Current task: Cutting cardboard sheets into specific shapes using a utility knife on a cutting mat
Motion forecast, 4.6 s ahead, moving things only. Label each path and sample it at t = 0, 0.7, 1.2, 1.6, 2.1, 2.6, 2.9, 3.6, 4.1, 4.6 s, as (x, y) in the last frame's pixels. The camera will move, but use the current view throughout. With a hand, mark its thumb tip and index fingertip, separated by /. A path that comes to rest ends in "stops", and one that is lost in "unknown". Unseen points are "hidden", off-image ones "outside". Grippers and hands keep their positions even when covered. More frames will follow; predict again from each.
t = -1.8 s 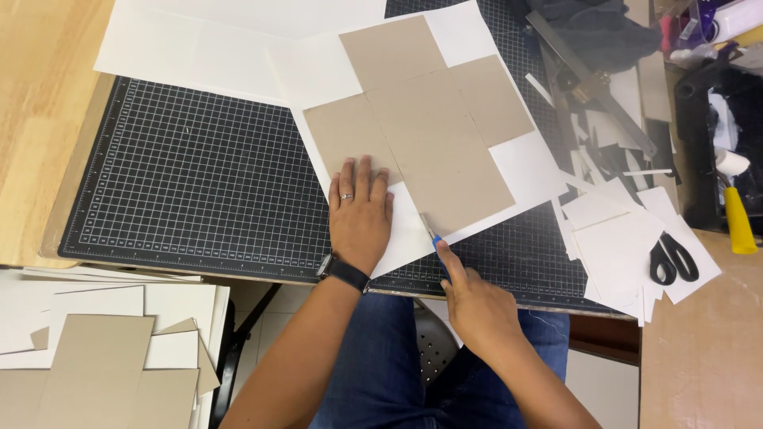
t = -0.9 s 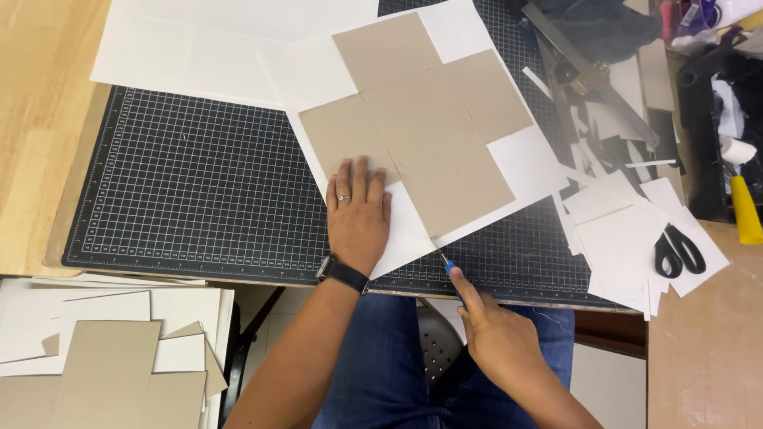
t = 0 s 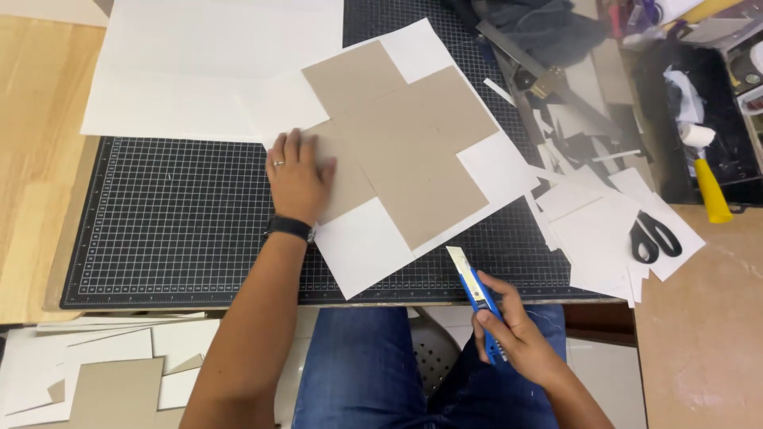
blue utility knife: (479, 304) (498, 195) (493, 213) (464, 227) (460, 226) (458, 231) (464, 247) (476, 288) (499, 301) (577, 273)
cross-shaped cardboard on white backing sheet: (391, 143) (373, 172) (391, 157) (383, 158) (383, 158) (383, 158) (383, 158) (383, 158) (386, 159) (391, 158)
white square paper offcut: hidden hidden hidden hidden hidden hidden hidden (483, 219) (491, 230) (543, 220)
left hand: (331, 161)/(312, 138) (348, 279)/(325, 242) (411, 271)/(398, 242) (437, 224)/(434, 207) (435, 226)/(432, 208) (438, 225)/(432, 207) (438, 225)/(431, 207) (437, 222)/(431, 208) (438, 225)/(436, 212) (391, 262)/(388, 247)
right hand: (482, 315)/(479, 275) (500, 190)/(520, 166) (489, 214)/(499, 183) (465, 244)/(462, 210) (462, 244)/(459, 213) (463, 251)/(457, 224) (469, 273)/(464, 241) (477, 317)/(474, 275) (502, 327)/(493, 282) (569, 289)/(577, 260)

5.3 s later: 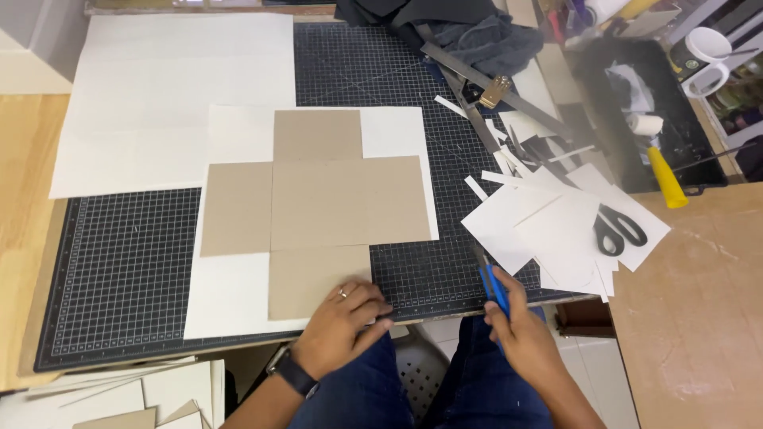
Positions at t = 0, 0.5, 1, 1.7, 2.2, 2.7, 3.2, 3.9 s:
blue utility knife: (495, 288) (434, 182) (428, 182) (428, 187) (433, 209) (435, 208) (431, 188) (429, 199)
left hand: (392, 321)/(392, 309) (407, 190)/(407, 173) (406, 192)/(408, 173) (410, 200)/(408, 177) stops
right hand: (491, 305)/(497, 270) (429, 199)/(433, 171) (426, 197)/(430, 174) (431, 203)/(429, 185) (434, 224)/(433, 204) (431, 224)/(434, 202) (429, 202)/(430, 180) (428, 217)/(427, 195)

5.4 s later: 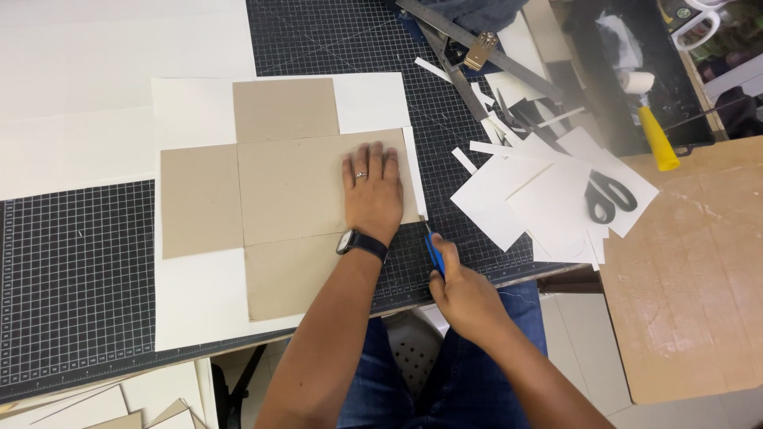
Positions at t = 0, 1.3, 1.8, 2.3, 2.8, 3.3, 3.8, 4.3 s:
blue utility knife: (435, 253) (498, 249) (466, 260) (364, 246) (361, 246) (354, 241) (367, 253) (392, 271)
cross-shaped cardboard on white backing sheet: (294, 188) (301, 187) (339, 152) (335, 147) (329, 149) stops
left hand: (397, 179)/(393, 153) (285, 314)/(270, 288) (399, 271)/(395, 250) (325, 234)/(313, 216) (323, 236)/(312, 217) (322, 235)/(311, 218) stops
right hand: (435, 278)/(431, 248) (494, 259)/(500, 222) (461, 275)/(465, 231) (369, 266)/(359, 230) (366, 268)/(356, 234) (366, 261)/(356, 231) (381, 275)/(370, 245) (403, 299)/(392, 260)

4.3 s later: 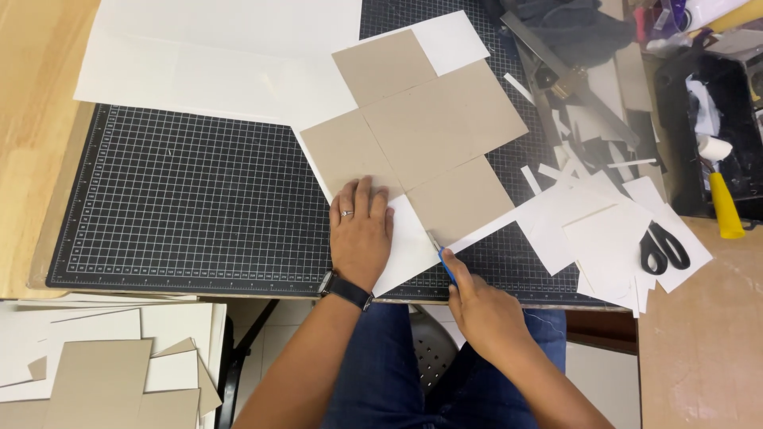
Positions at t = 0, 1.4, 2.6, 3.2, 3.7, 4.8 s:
blue utility knife: (446, 263) (507, 241) (472, 237) (469, 240) (466, 246) (483, 320)
cross-shaped cardboard on white backing sheet: (421, 132) (430, 136) (401, 155) stops
left hand: (390, 208)/(383, 190) (365, 153)/(337, 123) (442, 239)/(442, 218) stops
right hand: (451, 292)/(449, 252) (511, 242)/(532, 215) (472, 255)/(471, 226) (469, 256)/(468, 227) (468, 265)/(465, 239) (485, 345)/(480, 299)

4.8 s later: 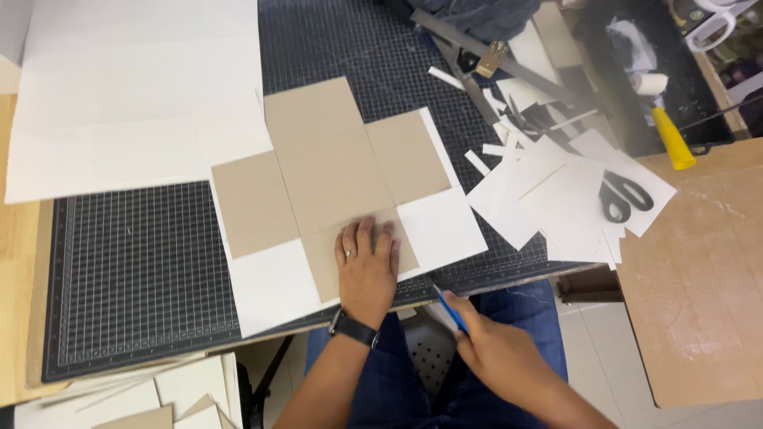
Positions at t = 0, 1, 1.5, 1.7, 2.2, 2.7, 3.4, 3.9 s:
blue utility knife: (453, 313) (514, 235) (443, 127) (440, 126) (438, 130) (453, 158) (471, 202) (487, 215)
left hand: (395, 243)/(390, 226) (418, 189)/(417, 179) (422, 150)/(414, 135) stops
right hand: (460, 337)/(447, 294) (510, 250)/(508, 219) (443, 140)/(440, 117) (441, 141)/(438, 120) (441, 146)/(436, 126) (454, 171)/(448, 152) (476, 220)/(470, 199) (488, 233)/(481, 210)

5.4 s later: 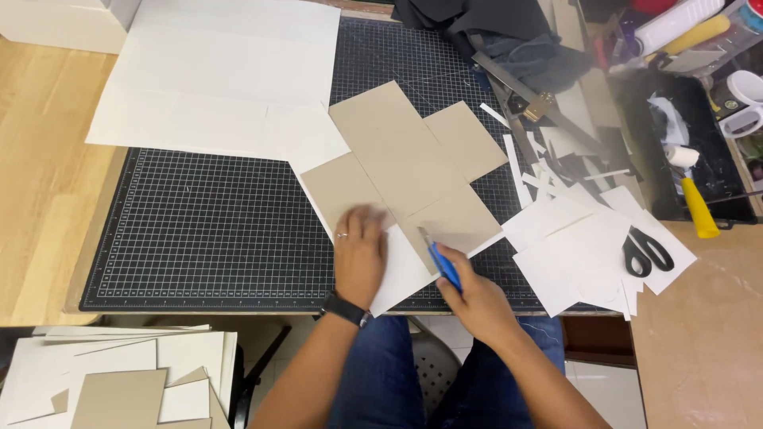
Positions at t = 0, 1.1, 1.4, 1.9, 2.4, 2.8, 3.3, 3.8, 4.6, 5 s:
blue utility knife: (445, 265) (412, 246) (416, 252) (434, 276) (449, 298) (464, 315) (499, 267) (522, 230) (461, 156) (460, 153)
cross-shaped cardboard on white backing sheet: (409, 164) (408, 166) (408, 166) (408, 166) (408, 166) (412, 167) (410, 166) (397, 205) stops
left hand: (380, 232)/(384, 214) (381, 228)/(376, 210) (381, 227)/(375, 210) (381, 227)/(376, 210) (379, 226)/(376, 207) (381, 228)/(376, 209) (357, 183)/(343, 162) (360, 287)/(346, 268) (432, 153)/(437, 138) (432, 152)/(437, 137)
right hand: (441, 285)/(441, 251) (420, 265)/(414, 240) (426, 272)/(420, 248) (444, 301)/(436, 271) (459, 327)/(450, 288) (469, 339)/(458, 300) (502, 265)/(519, 242) (522, 228)/(538, 205) (456, 159)/(461, 143) (456, 157)/(460, 141)

